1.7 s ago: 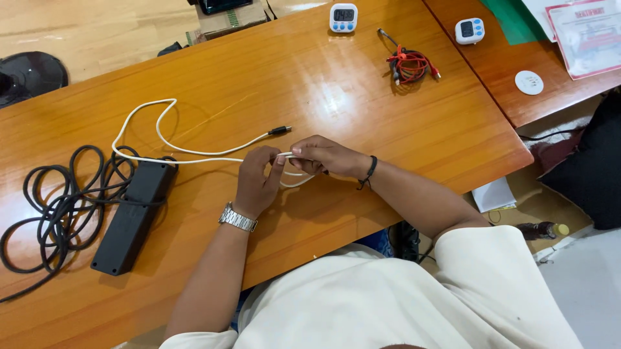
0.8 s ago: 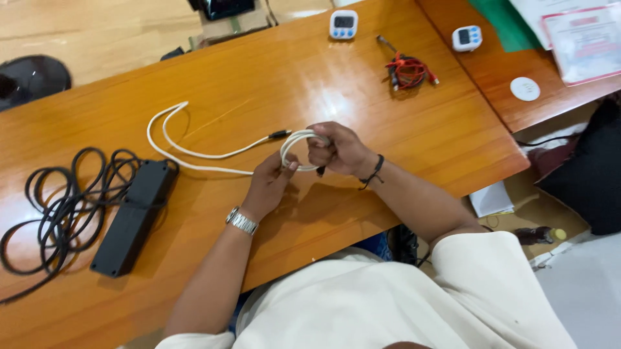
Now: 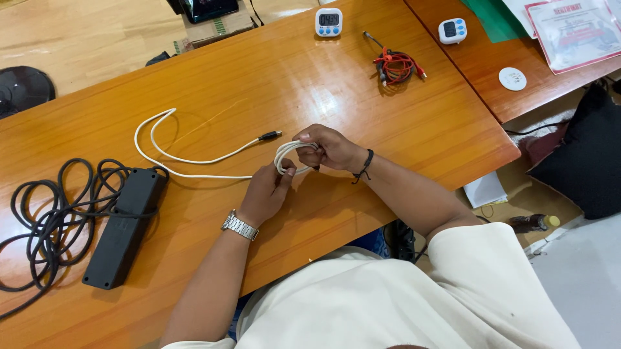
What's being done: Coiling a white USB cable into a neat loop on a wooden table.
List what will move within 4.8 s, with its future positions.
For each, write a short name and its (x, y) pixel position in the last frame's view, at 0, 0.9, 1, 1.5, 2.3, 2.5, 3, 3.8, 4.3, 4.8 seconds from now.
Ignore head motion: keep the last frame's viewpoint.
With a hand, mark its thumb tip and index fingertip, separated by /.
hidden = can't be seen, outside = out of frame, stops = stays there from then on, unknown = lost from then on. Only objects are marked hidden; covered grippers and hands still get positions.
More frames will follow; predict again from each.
white USB cable: (278, 156) (279, 156) (279, 155) (280, 153) (269, 146) (259, 148) (266, 154) (267, 153) (302, 94) (304, 106)
left hand: (293, 170)/(292, 171) (294, 171)/(293, 172) (295, 171)/(293, 171) (295, 168)/(293, 170) (278, 156)/(283, 161) (270, 155)/(277, 159) (279, 165)/(276, 164) (279, 163)/(278, 163) (256, 159)/(255, 148) (276, 171)/(282, 162)
right hand: (302, 133)/(318, 149) (303, 133)/(318, 149) (303, 132)/(318, 149) (304, 131)/(318, 148) (304, 123)/(308, 147) (299, 125)/(302, 149) (300, 124)/(310, 146) (298, 123)/(309, 145) (363, 63)/(356, 81) (350, 69)/(343, 87)

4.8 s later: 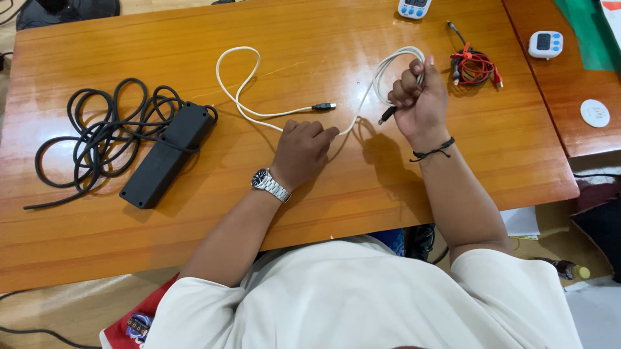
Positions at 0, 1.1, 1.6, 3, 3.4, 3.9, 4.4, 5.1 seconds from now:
white USB cable: (374, 82) (320, 115) (325, 129) (328, 116) (326, 118) (331, 115) (336, 103) (336, 100)
left hand: (327, 141)/(335, 134) (338, 147)/(345, 135) (329, 130)/(323, 122) (328, 130)/(331, 112) (325, 125)/(335, 138) (330, 115)/(335, 140) (338, 113)/(347, 124) (337, 119)/(330, 98)
right hand: (432, 56)/(418, 74) (341, 118)/(334, 135) (339, 122)/(341, 144) (379, 89)/(376, 117) (374, 92)/(372, 121) (375, 91)/(374, 117) (376, 76)/(378, 101) (376, 80)/(377, 100)

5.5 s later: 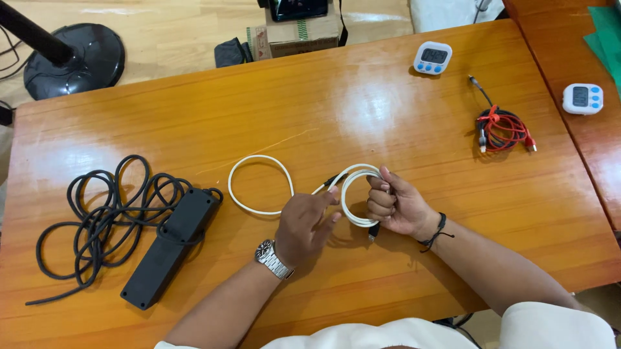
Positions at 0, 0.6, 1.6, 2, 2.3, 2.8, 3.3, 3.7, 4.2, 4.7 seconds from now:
white USB cable: (343, 191) (344, 190) (351, 194) (353, 195) (360, 194) (368, 195) stops
left hand: (336, 213)/(335, 190) (341, 217)/(343, 183) (346, 233)/(350, 188) (346, 236)/(354, 190) (349, 242)/(361, 197) (355, 250)/(367, 198) (358, 247)/(369, 197) (357, 246)/(368, 197) stops

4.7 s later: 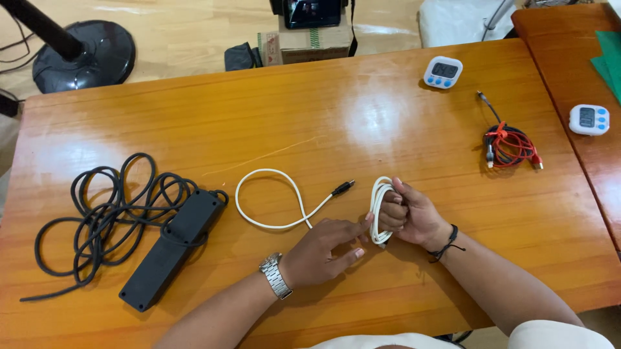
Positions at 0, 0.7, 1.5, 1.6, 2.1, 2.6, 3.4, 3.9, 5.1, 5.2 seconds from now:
white USB cable: (375, 207) (362, 200) (362, 207) (359, 206) (351, 214) (350, 221) (481, 138) (399, 182) (349, 241) (346, 239)
left hand: (361, 254)/(375, 211) (345, 219)/(356, 207) (354, 228)/(359, 217) (355, 226)/(355, 215) (350, 244)/(344, 229) (350, 246)/(350, 219) (335, 228)/(345, 213) (384, 287)/(398, 283) (327, 218)/(323, 210) (328, 218)/(320, 207)
right hand: (400, 176)/(402, 203) (390, 172)/(395, 197) (388, 175)/(393, 200) (390, 174)/(393, 201) (400, 188)/(400, 216) (408, 205)/(408, 229) (565, 129)/(545, 145) (405, 184)/(394, 184) (380, 230)/(372, 253) (372, 235)/(368, 257)

